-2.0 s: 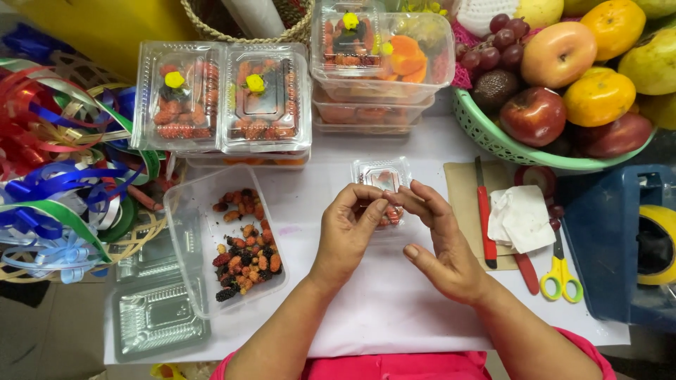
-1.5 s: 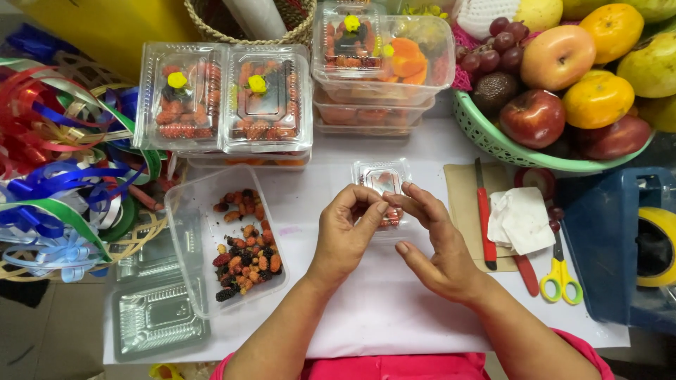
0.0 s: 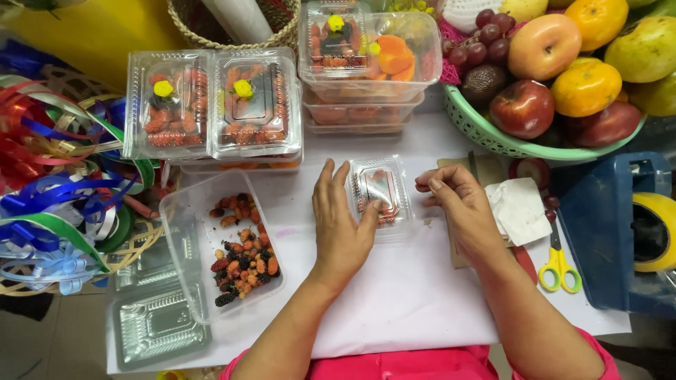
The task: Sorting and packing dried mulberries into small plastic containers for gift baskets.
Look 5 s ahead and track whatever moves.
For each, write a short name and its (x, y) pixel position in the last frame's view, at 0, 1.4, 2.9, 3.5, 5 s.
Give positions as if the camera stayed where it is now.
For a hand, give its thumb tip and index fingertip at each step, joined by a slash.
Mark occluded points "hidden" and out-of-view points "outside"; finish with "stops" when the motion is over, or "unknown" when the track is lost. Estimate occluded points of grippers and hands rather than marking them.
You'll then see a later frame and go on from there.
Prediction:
left hand: (375, 201)/(347, 163) (375, 203)/(348, 164) (380, 197)/(371, 187) (381, 209)/(375, 191) (388, 209)/(384, 182)
right hand: (432, 180)/(433, 182) (425, 185)/(436, 173) (446, 179)/(443, 183) (442, 185)/(445, 190) (430, 184)/(430, 188)

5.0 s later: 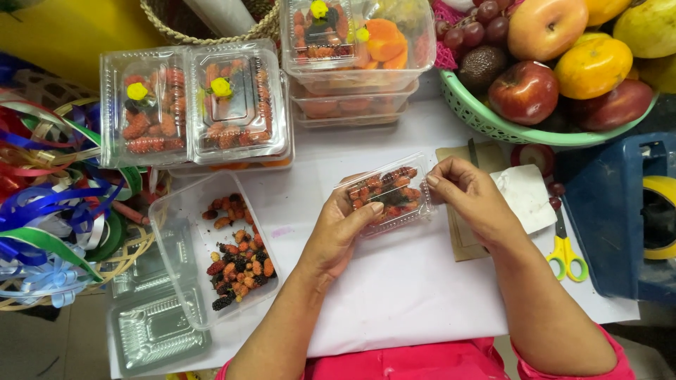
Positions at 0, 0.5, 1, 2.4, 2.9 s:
left hand: (384, 206)/(380, 177) (392, 200)/(386, 169) (388, 195)/(382, 169) (370, 192)/(363, 168) (368, 195)/(347, 171)
right hand: (428, 177)/(428, 180) (426, 179)/(421, 177) (435, 171)/(435, 150) (424, 172)/(423, 162) (421, 171)/(419, 169)

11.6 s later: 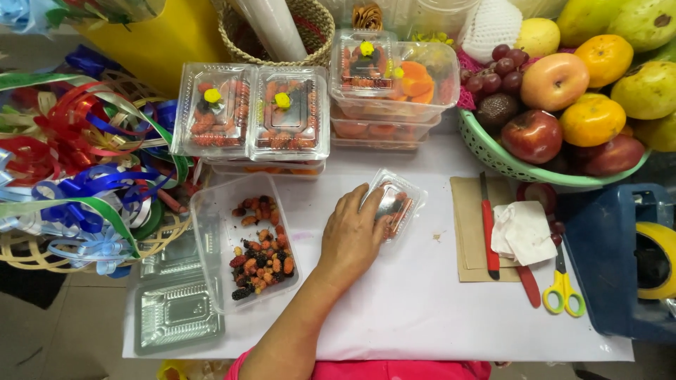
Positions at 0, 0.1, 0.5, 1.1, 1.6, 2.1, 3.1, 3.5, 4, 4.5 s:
strip of clear tape: hidden hidden (432, 191) (403, 214) (408, 212) (435, 201) (414, 206) hidden hidden hidden
left hand: (386, 217)/(381, 190) (386, 219)/(379, 190) (391, 214)/(383, 186) (399, 211)/(399, 211) (405, 218)/(403, 222) (411, 230)/(402, 188) (405, 228)/(398, 193) (403, 231)/(395, 198) stops

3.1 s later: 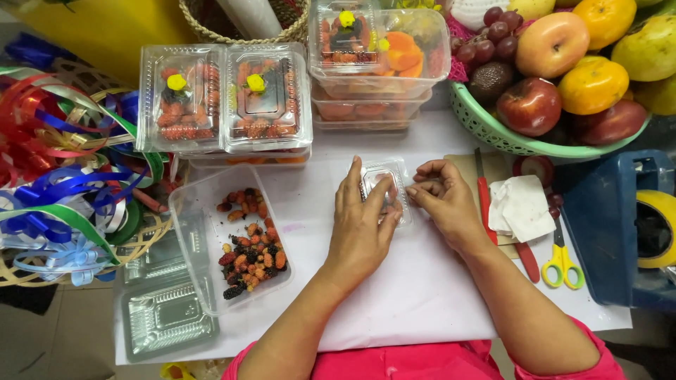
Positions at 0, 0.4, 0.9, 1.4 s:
right hand: (410, 191)/(420, 172) (425, 178)/(424, 173) (419, 181)/(418, 179) (416, 183)/(416, 185)

